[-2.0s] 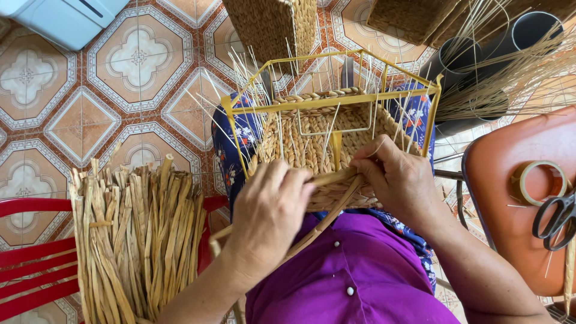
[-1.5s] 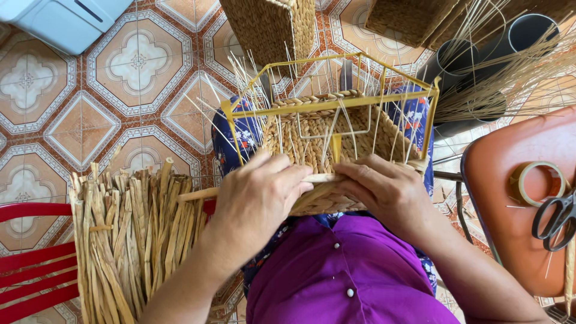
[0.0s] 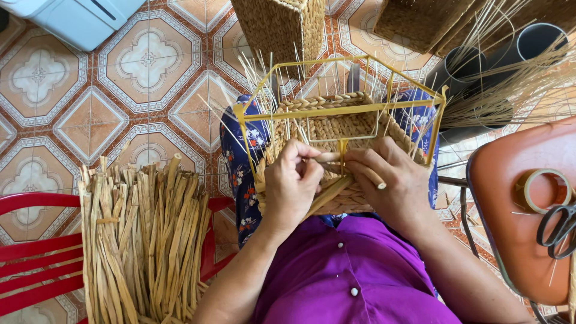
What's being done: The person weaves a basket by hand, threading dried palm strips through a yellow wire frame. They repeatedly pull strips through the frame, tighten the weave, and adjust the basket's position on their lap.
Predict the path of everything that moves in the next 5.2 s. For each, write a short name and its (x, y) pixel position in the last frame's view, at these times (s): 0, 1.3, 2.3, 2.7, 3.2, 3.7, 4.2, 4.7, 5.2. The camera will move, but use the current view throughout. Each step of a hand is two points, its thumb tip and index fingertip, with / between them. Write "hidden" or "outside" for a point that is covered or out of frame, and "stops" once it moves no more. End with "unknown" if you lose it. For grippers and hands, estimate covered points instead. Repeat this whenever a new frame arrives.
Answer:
long dried palm strip: (324, 198) hidden (247, 188) (223, 200) (217, 208) (250, 206) (286, 204) (223, 234) (209, 165)
short dried palm strip: (360, 167) (258, 189) (285, 227) (295, 241) (341, 181) (319, 180) (249, 190) (250, 197) hidden
left hand: (315, 158)/(316, 159) (325, 222)/(322, 183) (326, 171)/(325, 167) (297, 187)/(287, 173) (303, 198)/(304, 184) (316, 173)/(320, 166) (280, 187)/(275, 176) (290, 205)/(292, 178) (285, 195)/(276, 182)
right hand: (355, 167)/(352, 156) (360, 173)/(358, 154) (352, 170)/(347, 162) (330, 187)/(327, 166) (345, 172)/(344, 166) (331, 175)/(328, 162) (313, 184)/(308, 173) (331, 170)/(331, 159) (299, 180)/(298, 172)

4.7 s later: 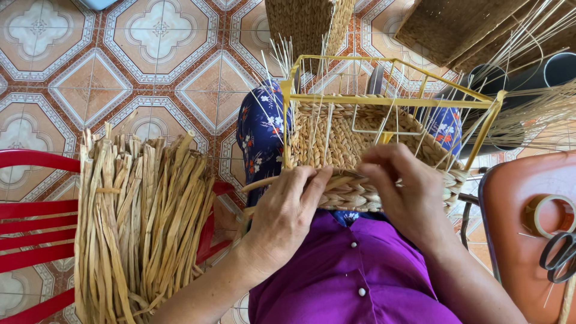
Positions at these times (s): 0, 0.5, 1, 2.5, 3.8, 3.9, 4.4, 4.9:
woven basket with yellow wire frame: (382, 133) (385, 134) (386, 133) (384, 135) (348, 124) (353, 121) (381, 127) (380, 135)
long dried palm strip: (248, 214) (240, 142) (267, 139) (239, 229) (260, 223) (265, 219) (271, 213) (242, 256)
short dried palm strip: (279, 180) hidden hidden (311, 151) (296, 165) (301, 163) (297, 167) (302, 183)
long tan dried palm strip: hidden hidden hidden hidden (106, 238) (101, 231) (77, 206) (177, 233)
left hand: (317, 194)/(327, 166) (325, 182)/(317, 167) (331, 172)/(332, 167) (313, 161)/(318, 156) (123, 149)/(122, 145) (110, 155)/(106, 154) (65, 127)/(61, 125) (304, 196)/(306, 168)
right hand: (367, 164)/(369, 152) (331, 170)/(332, 162) (341, 164)/(342, 159) (324, 163)/(323, 151) (363, 162)/(358, 150) (372, 162)/(365, 157) (401, 163)/(393, 157) (320, 173)/(322, 161)

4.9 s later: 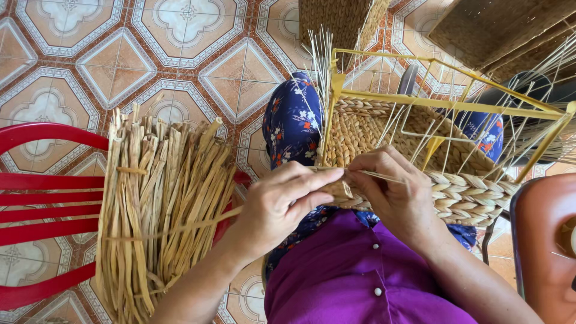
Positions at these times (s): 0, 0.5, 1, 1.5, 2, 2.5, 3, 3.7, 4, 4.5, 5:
long dried palm strip: (268, 255) (272, 247) (271, 258) (280, 247) (288, 237) (296, 228) (295, 231) (290, 232) (292, 230) (290, 226) (293, 224)
short dried palm strip: (335, 185) hidden hidden hidden hidden (312, 185) (307, 195) (308, 184) stops
long tan dried palm strip: (203, 225) (213, 219) (214, 224) (268, 223) (168, 60) (233, 146) (327, 239) (375, 94) (395, 101) (261, 121) (213, 145)
left hand: (338, 199)/(345, 171) (342, 182)/(344, 169) (347, 184)/(340, 157) (308, 182)/(319, 169) (329, 194)/(318, 176) (322, 145)/(336, 136) (313, 144)/(320, 142) (266, 141)/(277, 141) (263, 148)/(264, 143) (235, 134)/(249, 127) (231, 137)/(250, 157)
right hand: (352, 175)/(357, 163) (365, 196)/(371, 188) (356, 163)/(359, 158) (336, 184)/(341, 163) (342, 161)/(350, 146) (334, 168)/(336, 158) (328, 175)/(326, 164) (347, 173)/(347, 160) (345, 179)/(345, 167) (341, 181)/(339, 167) (341, 179)/(337, 165)

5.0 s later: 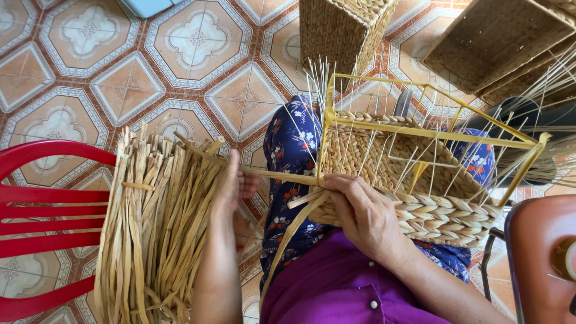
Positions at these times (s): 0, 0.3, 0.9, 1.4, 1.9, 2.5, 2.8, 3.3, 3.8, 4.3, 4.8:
woven basket with yellow wire frame: (419, 166) (420, 165) (415, 172) (421, 167) (416, 166) (428, 168) (447, 146) (377, 131) (382, 106) (368, 111) (377, 105)
long dried palm strip: (288, 236) (288, 235) (289, 239) (268, 267) (281, 227) (295, 183) (330, 175) (391, 210) (392, 177) (428, 205) (361, 128)
long tan dried palm strip: (216, 160) (200, 148) (223, 169) (233, 167) (228, 167) (223, 198) (313, 181) (388, 227) (393, 190) (380, 199) (398, 188)
left hand: (234, 153)/(251, 171) (246, 141)/(261, 151) (333, 122)/(329, 121) (319, 214)/(306, 185) (307, 185)/(308, 171) (306, 161)/(315, 158) (280, 125)/(276, 116) (292, 129)/(285, 117) (375, 121)/(378, 119) (465, 129)/(462, 120) (431, 138)/(438, 108)
right hand: (335, 194)/(331, 181) (334, 193)/(331, 179) (334, 198)/(330, 183) (332, 186)/(330, 176) (332, 185)/(328, 176) (332, 176)/(338, 175) (462, 153)/(468, 153) (483, 156)/(481, 146) (469, 137)/(472, 124) (467, 137)/(467, 130) (454, 141)/(451, 129)

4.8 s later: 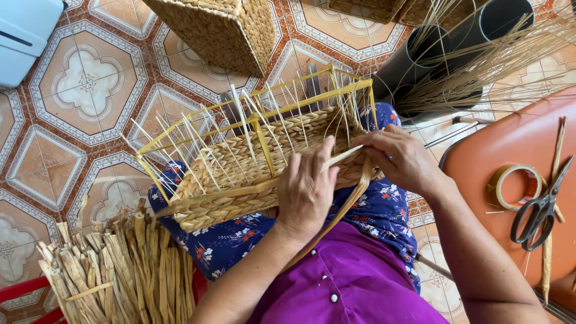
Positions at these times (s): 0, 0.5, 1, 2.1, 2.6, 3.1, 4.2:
long dried palm strip: (261, 186) (245, 231) (230, 217) hidden (329, 200) (228, 251) (275, 134)
long tan dried palm strip: (324, 232) (281, 195) (234, 154) (304, 241) (240, 229) (237, 221) (224, 234)
left hand: (338, 167)/(328, 139) (347, 177)/(355, 153) (351, 159)/(338, 159) (362, 214)/(367, 195) (325, 186)/(320, 166) (323, 185)/(337, 160) (340, 143)/(334, 145)
right hand: (367, 153)/(360, 142) (378, 135)/(383, 128) (354, 151)/(357, 144) (355, 155)/(351, 150) (356, 159)/(357, 151) (368, 146)/(369, 139) (351, 150)/(352, 145)

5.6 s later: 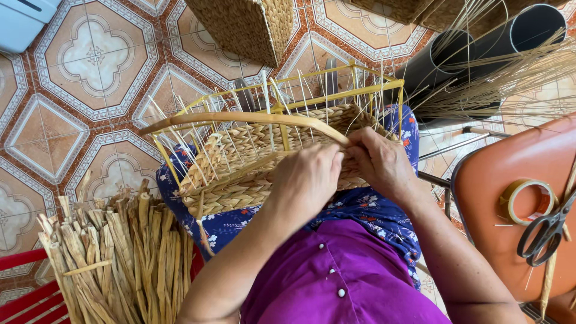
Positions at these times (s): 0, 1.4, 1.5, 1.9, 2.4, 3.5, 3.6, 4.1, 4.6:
long dried palm strip: (239, 173) (311, 179) (312, 179) (287, 166) (253, 147) (231, 185) (231, 185) (219, 221) (231, 231)
long tan dried palm strip: (248, 117) (247, 171) (244, 183) (271, 177) (213, 227) (237, 226) (231, 225) (169, 115) (195, 199)
left hand: (344, 152)/(335, 154) (301, 164)/(288, 135) (292, 171)/(285, 159) (311, 182)/(323, 160) (320, 166)/(308, 158) (309, 181)/(316, 154) (304, 179)/(309, 157) (307, 156)/(315, 149) (312, 171)/(296, 149)
right hand: (353, 147)/(355, 141) (345, 150)/(346, 144) (347, 147)/(351, 142) (355, 147)/(358, 141) (337, 151)/(338, 143) (344, 140)/(347, 134) (340, 149)/(339, 140) (328, 154)/(327, 144) (322, 156)/(317, 148)

